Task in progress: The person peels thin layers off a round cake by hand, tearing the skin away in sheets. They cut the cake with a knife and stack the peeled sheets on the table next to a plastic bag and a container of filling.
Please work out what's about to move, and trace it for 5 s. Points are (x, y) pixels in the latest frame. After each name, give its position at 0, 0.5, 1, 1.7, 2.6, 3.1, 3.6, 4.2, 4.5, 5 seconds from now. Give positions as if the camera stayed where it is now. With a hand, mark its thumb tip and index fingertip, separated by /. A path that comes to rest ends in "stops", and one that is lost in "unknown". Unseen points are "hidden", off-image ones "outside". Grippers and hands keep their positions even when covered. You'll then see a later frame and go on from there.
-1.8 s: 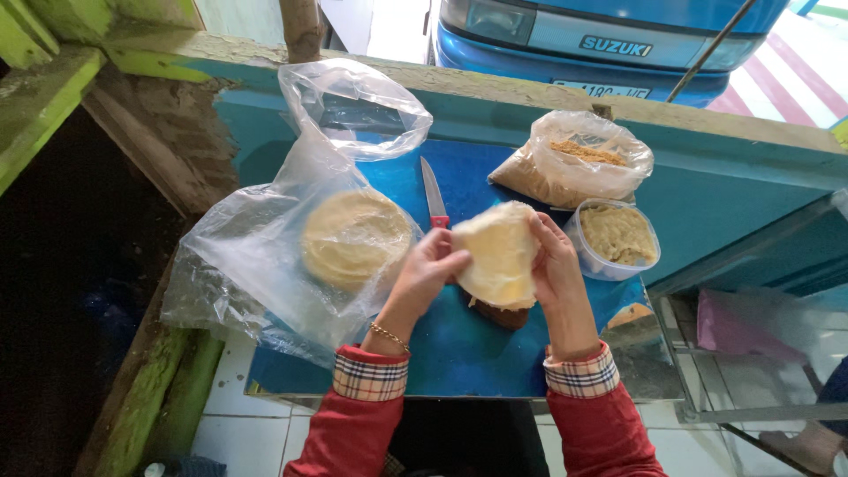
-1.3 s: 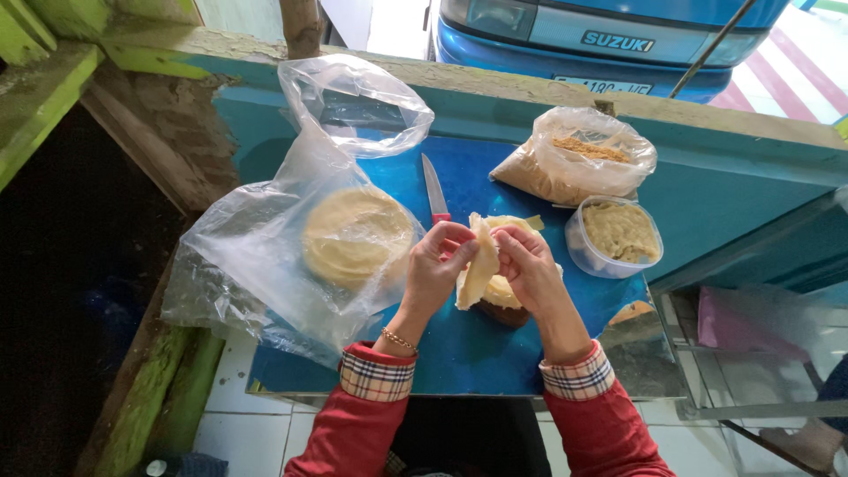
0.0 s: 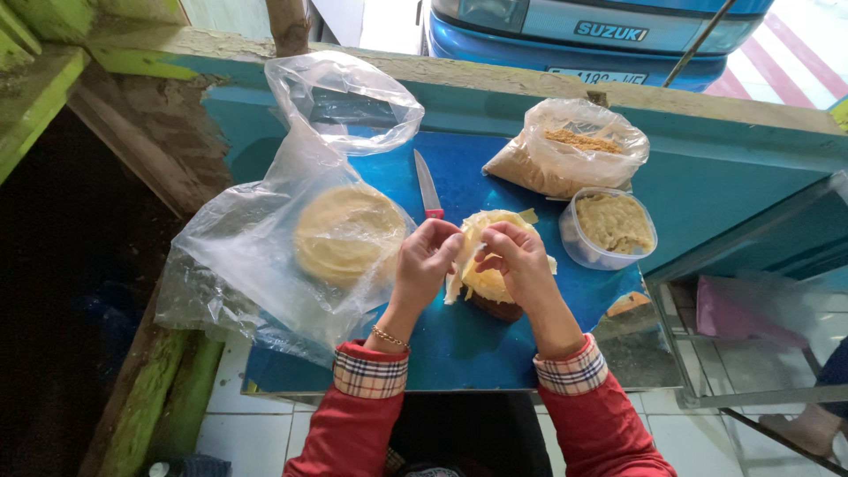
thin round pastry sheet: (461, 257) (469, 254) (459, 245) (472, 248) (468, 269) (455, 251) (460, 268) (456, 260) (440, 244) (379, 215)
thin round pastry sheet: (468, 257) (477, 254) (472, 245) (493, 248) (488, 269) (489, 254) (472, 268) (491, 257) (502, 248) (544, 246)
left hand: (461, 234)/(461, 235) (456, 234)/(457, 235) (448, 227)/(451, 226) (454, 233)/(459, 230) (469, 243)/(469, 237) (441, 221)/(442, 231) (466, 235)/(466, 236) (451, 227)/(450, 229) (411, 214)/(412, 218) (382, 208)/(380, 210)
right hand: (491, 232)/(481, 233) (493, 235)/(497, 236) (482, 237)/(494, 226) (501, 228)/(509, 228) (493, 229)/(492, 227) (504, 224)/(506, 226) (497, 236)/(493, 226) (500, 226)/(507, 228) (541, 215)/(542, 217) (569, 201)/(562, 202)

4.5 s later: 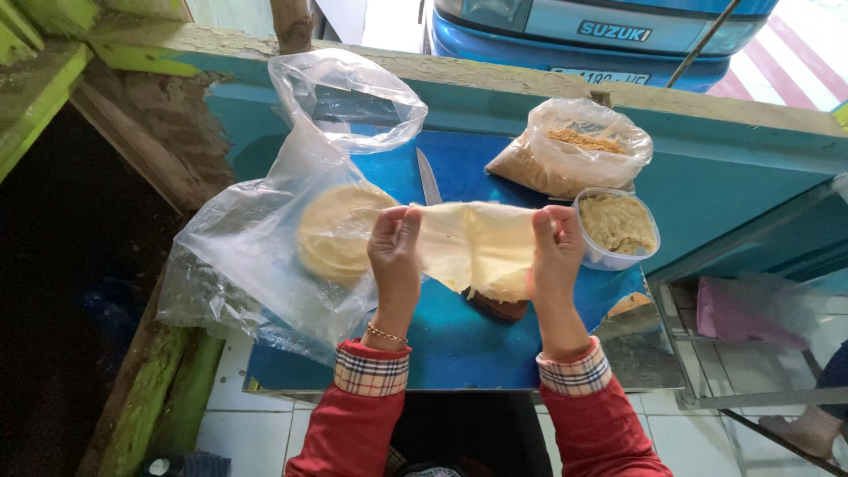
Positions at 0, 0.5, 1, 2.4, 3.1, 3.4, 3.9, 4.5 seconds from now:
thin round pastry sheet: (443, 244) (382, 214) (391, 217) (391, 217) (391, 217) (391, 217) (391, 217) (404, 202)
thin round pastry sheet: (505, 248) (546, 246) (519, 269) (507, 225) (502, 252) (504, 252) (497, 251) (499, 241)
left hand: (414, 213)/(415, 217) (385, 206)/(383, 208) (497, 257)/(474, 216) (489, 229)/(508, 213) (485, 280)/(486, 281) (488, 285)/(488, 288) (493, 288)/(491, 287) (445, 244)/(442, 244)
right hand: (544, 215)/(545, 217) (572, 201)/(565, 202) (525, 231)/(518, 231) (541, 232)/(542, 224) (544, 271)/(538, 265) (547, 243)/(538, 233) (521, 247)/(520, 241) (431, 204)/(431, 200)

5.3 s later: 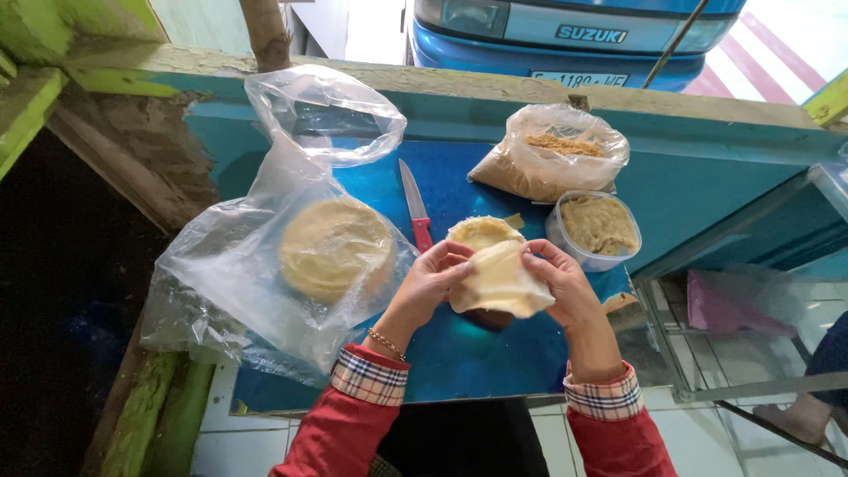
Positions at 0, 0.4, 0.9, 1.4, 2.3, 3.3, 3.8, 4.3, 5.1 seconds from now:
thin round pastry sheet: (500, 280) (497, 262) (489, 264) (489, 267) (490, 273) (489, 261) (486, 264) (484, 259) hidden
left hand: (470, 265)/(472, 257) (465, 230)/(464, 231) (464, 239)/(459, 226) (465, 272)/(473, 267) (458, 258)/(456, 248) (459, 262)/(472, 257) (471, 291)/(470, 287) (479, 307)/(480, 302) (467, 249)/(438, 235)
right hand: (528, 253)/(525, 248) (523, 227)/(520, 221) (516, 240)/(514, 232) (528, 274)/(526, 269) (527, 255)/(522, 256) (530, 266)/(526, 261) (526, 281)/(522, 270) (535, 278)/(521, 271) (524, 250)/(512, 250)

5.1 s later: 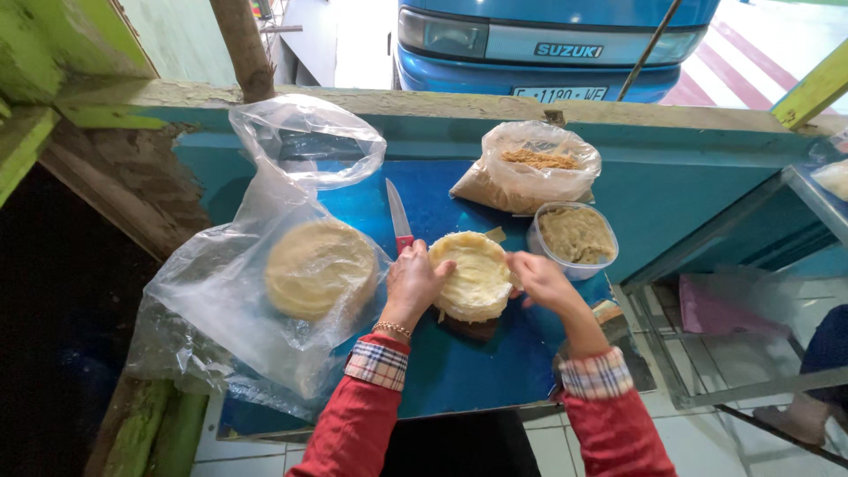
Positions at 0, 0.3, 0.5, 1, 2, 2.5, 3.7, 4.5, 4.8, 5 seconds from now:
round stack of pale pastry sheets: (470, 276) (470, 276) (470, 276) (470, 276) (470, 276) (470, 276) (470, 276) (471, 280) (495, 319) (482, 308)
red-handled knife: (400, 225) (400, 225) (400, 225) (400, 225) (400, 225) (400, 225) (418, 220) (525, 294) (549, 320) (571, 315)
dark wooden cutting block: (470, 327) (470, 327) (470, 327) (470, 327) (470, 327) (470, 327) (470, 327) (475, 330) (518, 366) (518, 371)
left hand: (454, 264)/(425, 251) (468, 265)/(452, 243) (515, 287)/(496, 260) (486, 259)/(479, 260) (485, 256)/(477, 256) (508, 276)/(501, 275) (430, 332)/(431, 322) (449, 269)/(424, 273) (475, 343)/(449, 338) (492, 361)/(488, 318)
right hand: (509, 261)/(499, 262) (525, 280)/(521, 272) (524, 260)/(520, 252) (519, 251)/(514, 246) (521, 291)/(514, 282) (527, 295)/(517, 299) (420, 220)/(421, 211) (512, 275)/(509, 281) (533, 309)/(532, 304) (552, 319)/(570, 285)

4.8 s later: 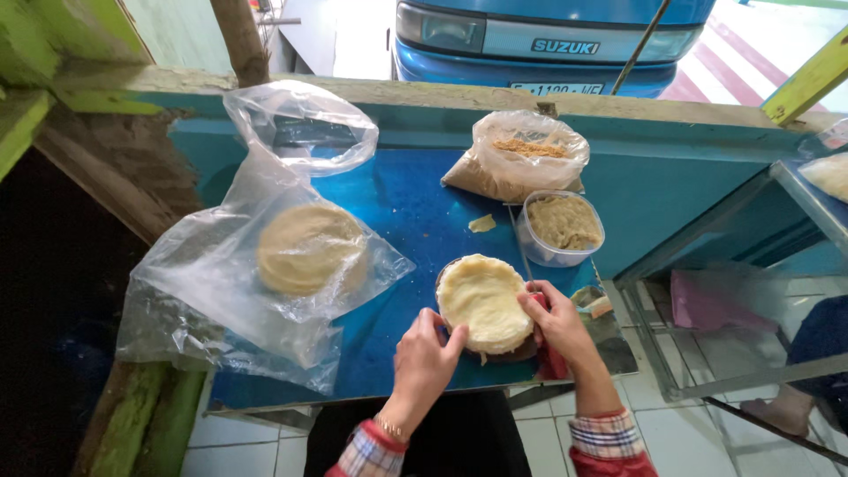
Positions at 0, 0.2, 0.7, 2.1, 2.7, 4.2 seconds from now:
round stack of pale pastry sheets: (484, 303) (464, 287) stops
red-handled knife: (538, 306) (559, 300) (554, 314) (470, 325) (459, 301) (465, 277)
dark wooden cutting block: (506, 350) (465, 336) stops
left hand: (465, 328)/(440, 324) (480, 344)/(477, 302) (449, 370)/(480, 335) (440, 352)/(442, 337) (434, 300)/(462, 271) (440, 275)/(462, 245)
right hand: (523, 296)/(522, 292) (541, 305)/(559, 272) (554, 342)/(559, 321) (493, 375)/(474, 318) (478, 343)/(465, 288) (484, 314)/(470, 266)

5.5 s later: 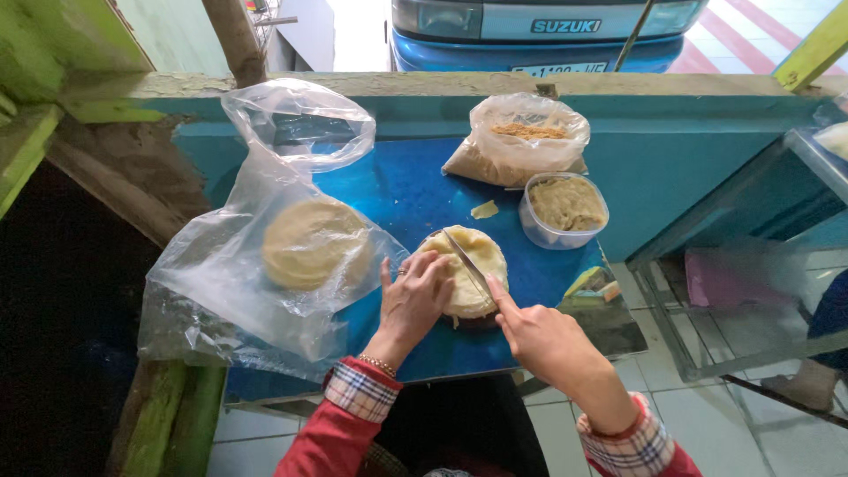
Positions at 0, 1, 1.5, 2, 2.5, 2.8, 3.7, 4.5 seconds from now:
red-handled knife: (484, 281) (490, 300) (531, 376) (543, 273) hidden hidden (516, 243) (489, 303)
left hand: (450, 283)/(446, 261) (457, 287)/(447, 263) (458, 286)/(451, 262) (453, 267)/(428, 254) (454, 269)/(428, 252) (456, 266)/(446, 249) (446, 268)/(435, 231) (463, 284)/(455, 266)
right hand: (500, 322)/(494, 273) (511, 342)/(499, 289) (562, 434)/(548, 368) (540, 298)/(544, 267) (462, 261)/(475, 240) (474, 257)/(472, 238) (513, 271)/(523, 243) (510, 347)/(500, 301)

